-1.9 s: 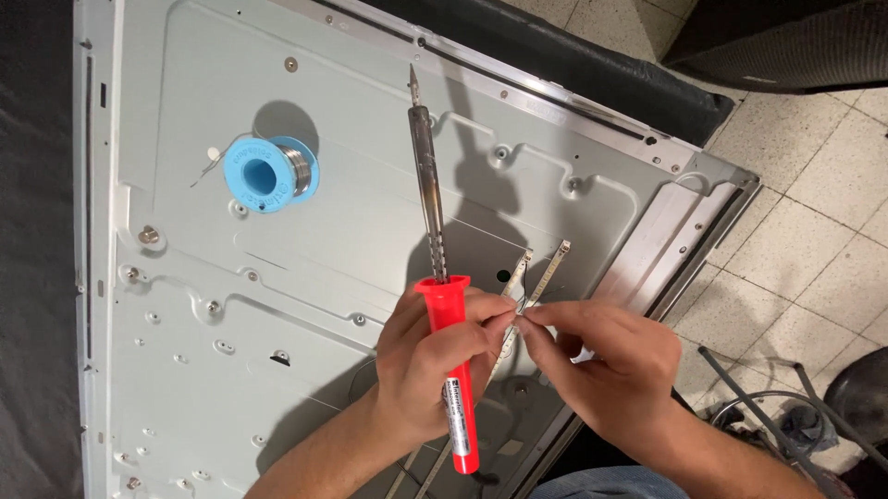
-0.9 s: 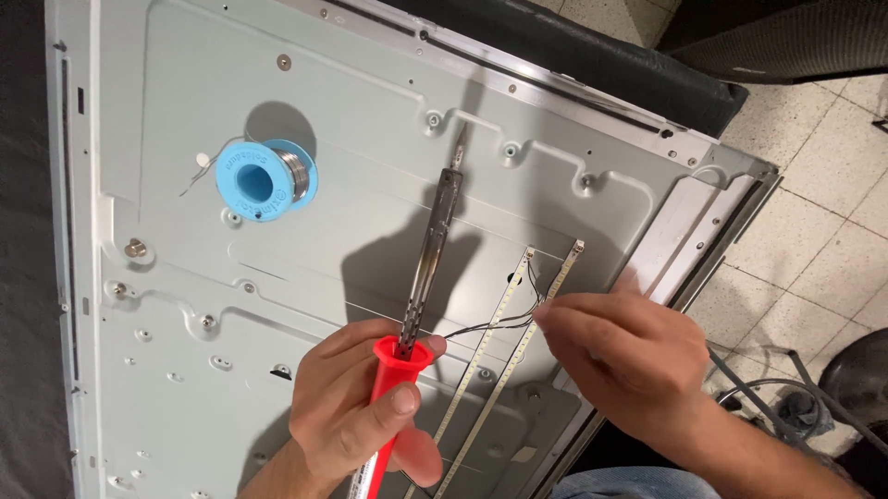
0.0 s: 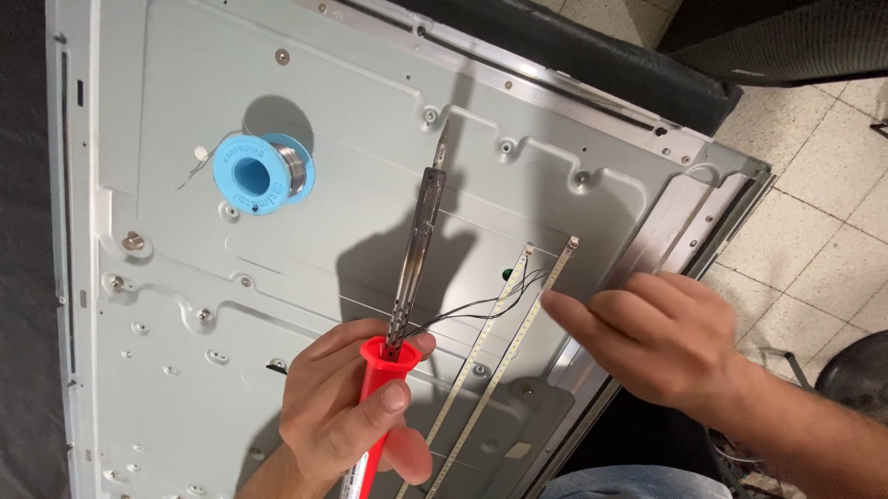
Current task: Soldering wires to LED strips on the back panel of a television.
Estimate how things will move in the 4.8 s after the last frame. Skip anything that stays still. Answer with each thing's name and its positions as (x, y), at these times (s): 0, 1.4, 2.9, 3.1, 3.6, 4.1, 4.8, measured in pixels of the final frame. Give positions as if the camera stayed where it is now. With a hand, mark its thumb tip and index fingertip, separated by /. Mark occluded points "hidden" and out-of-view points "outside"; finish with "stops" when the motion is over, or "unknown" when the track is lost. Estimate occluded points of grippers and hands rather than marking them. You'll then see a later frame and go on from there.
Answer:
red-handled soldering iron: (390, 355) (448, 309) (451, 324) (451, 326) (444, 326) (354, 337) (352, 347)
thin black wires: (465, 312) (486, 316) (490, 318) (491, 318) (487, 318) (445, 323) (443, 322)
left hand: (415, 477)/(396, 393) (495, 376)/(488, 343) (500, 402)/(491, 355) (500, 403)/(492, 354) (489, 406)/(483, 354) (333, 404)/(348, 351) (322, 348)/(326, 348)
right hand: (553, 296)/(558, 298) (531, 331)/(506, 312) (521, 286)/(523, 291) (522, 283)/(521, 287) (521, 283)/(522, 289) (521, 285)/(520, 287) (523, 278)/(521, 285)

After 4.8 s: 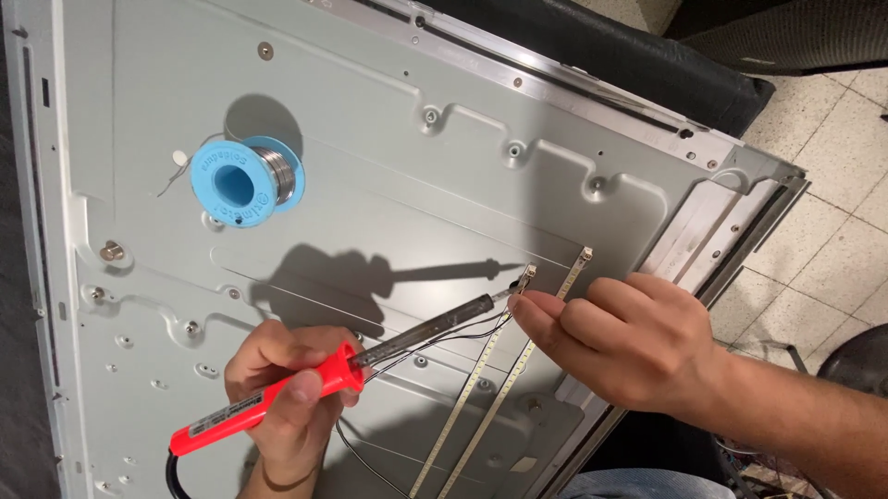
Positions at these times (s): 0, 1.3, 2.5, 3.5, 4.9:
red-handled soldering iron: (347, 369) (354, 352) (347, 356) (320, 346) (316, 342)
thin black wires: (444, 340) (442, 339) (442, 339) (430, 340) (424, 342)
left hand: (314, 371)/(319, 369) (326, 360)/(320, 354) (314, 360)/(317, 355) (276, 354)/(288, 348) (273, 352)/(284, 346)
right hand: (528, 291)/(527, 300) (528, 290)/(525, 297) (528, 291)/(531, 299) (543, 308)/(555, 304) (522, 304)/(543, 302)

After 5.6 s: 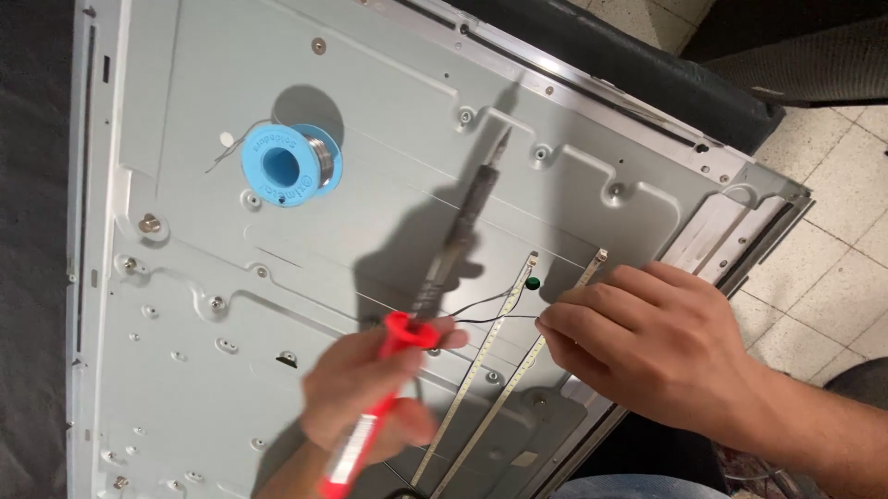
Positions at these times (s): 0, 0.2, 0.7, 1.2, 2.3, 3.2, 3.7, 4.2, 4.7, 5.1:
red-handled soldering iron: (412, 330) (424, 331) (453, 314) (450, 321) (429, 320) (427, 323) (444, 312) (430, 319) (419, 325) (433, 322)
thin black wires: (475, 313) (488, 313) (497, 306) (508, 312) (507, 309) (496, 325) (502, 327) (509, 318) (507, 322) (511, 316)
thin white LED strip: (472, 371) (472, 371) (505, 285) (504, 330) (504, 334) (499, 335) (506, 334) stops
left hand: (437, 420)/(420, 344) (482, 388)/(462, 359) (483, 330)/(488, 338) (475, 348)/(487, 353) (473, 340)/(473, 350) (486, 340)/(467, 349) (498, 337)/(485, 339) (488, 337)/(471, 342) (488, 339)/(459, 349) (493, 340)/(473, 347)
right hand: (540, 322)/(553, 322) (544, 318)/(548, 316) (536, 311)/(512, 293) (526, 305)/(531, 308) (536, 295)/(543, 301) (542, 301)/(510, 298) (532, 311)/(533, 306) (553, 305)/(536, 305) (521, 318)/(520, 305) (530, 315)/(541, 303)

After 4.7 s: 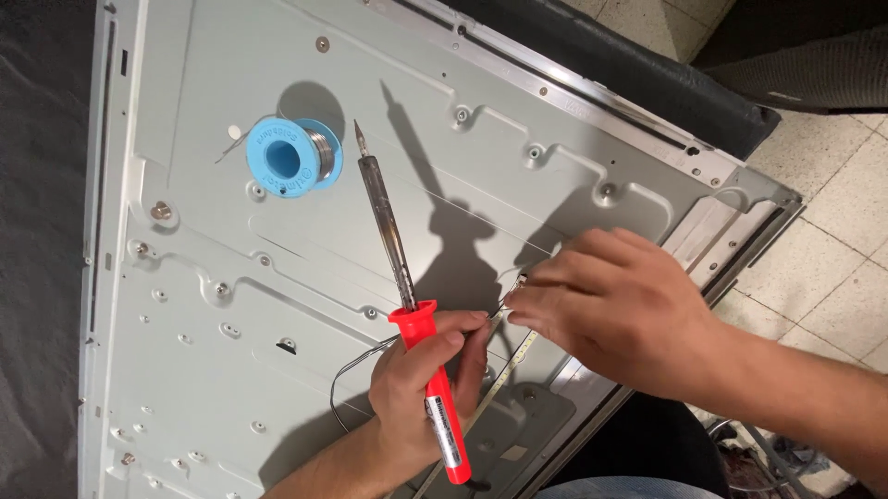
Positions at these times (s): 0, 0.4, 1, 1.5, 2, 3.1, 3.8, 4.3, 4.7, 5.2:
red-handled soldering iron: (413, 315) (428, 313) (428, 313) (410, 366) (395, 355) (409, 324) (414, 344) (415, 343) stops
thin black wires: (499, 316) (504, 310) (496, 321) (465, 330) (460, 324) (461, 316) (455, 322) (460, 322) stops
thin white LED strip: (494, 326) (498, 328) (508, 306) (452, 363) (452, 363) (452, 363) (466, 348) (476, 338) stops
left hand: (481, 332)/(450, 339) (487, 334)/(464, 339) (489, 336)/(465, 337) (463, 461)/(435, 397) (396, 416)/(373, 358) (440, 367)/(429, 345) (481, 350)/(449, 360) stops
right hand: (514, 312)/(514, 299) (523, 310)/(534, 298) (531, 343)/(506, 319) (528, 357)/(505, 332) (510, 345)/(496, 326) (503, 318)/(489, 314) (508, 334)/(486, 319) (517, 323)/(496, 314) (512, 313)/(498, 317) (515, 308)/(502, 313)

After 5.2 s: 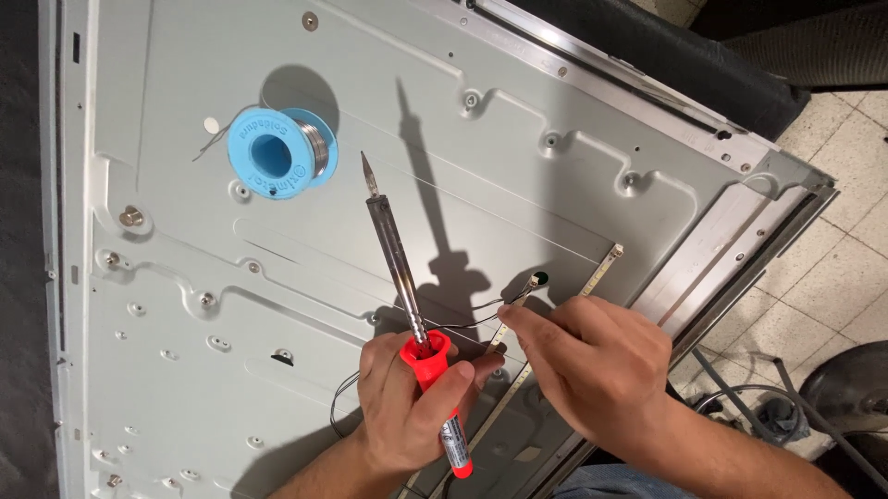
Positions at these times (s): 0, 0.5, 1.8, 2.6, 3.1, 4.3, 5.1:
red-handled soldering iron: (426, 349) (427, 350) (431, 352) (431, 350) (433, 349) (352, 379) (348, 367)
thin black wires: (469, 324) (473, 331) (473, 331) (473, 331) (474, 330) (440, 326) (465, 327)
thin white LED strip: (493, 347) (493, 346) (492, 345) (494, 343) (493, 344) (468, 381) (468, 381)
left hand: (492, 356)/(465, 366) (492, 359)/(466, 367) (492, 357)/(469, 368) (491, 355)/(469, 366) (491, 355)/(470, 365) (350, 440)/(325, 388) (324, 374)/(322, 361)
right hand: (526, 310)/(512, 315) (525, 324)/(506, 325) (529, 345)/(505, 326) (527, 332)/(511, 322) (529, 317)/(517, 320) stops

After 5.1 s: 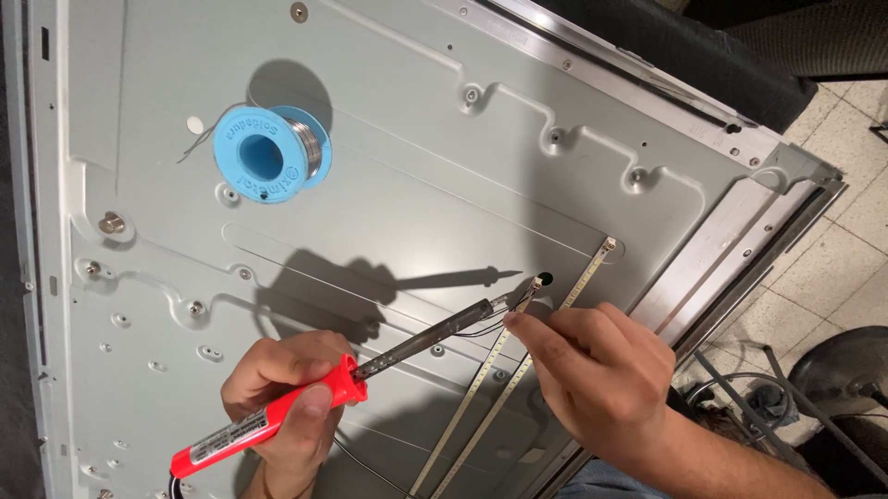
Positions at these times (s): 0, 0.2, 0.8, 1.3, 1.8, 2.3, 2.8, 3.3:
red-handled soldering iron: (350, 378) (356, 374) (363, 371) stops
left hand: (325, 386)/(322, 373) (333, 380)/(332, 368) (341, 375)/(339, 360) stops

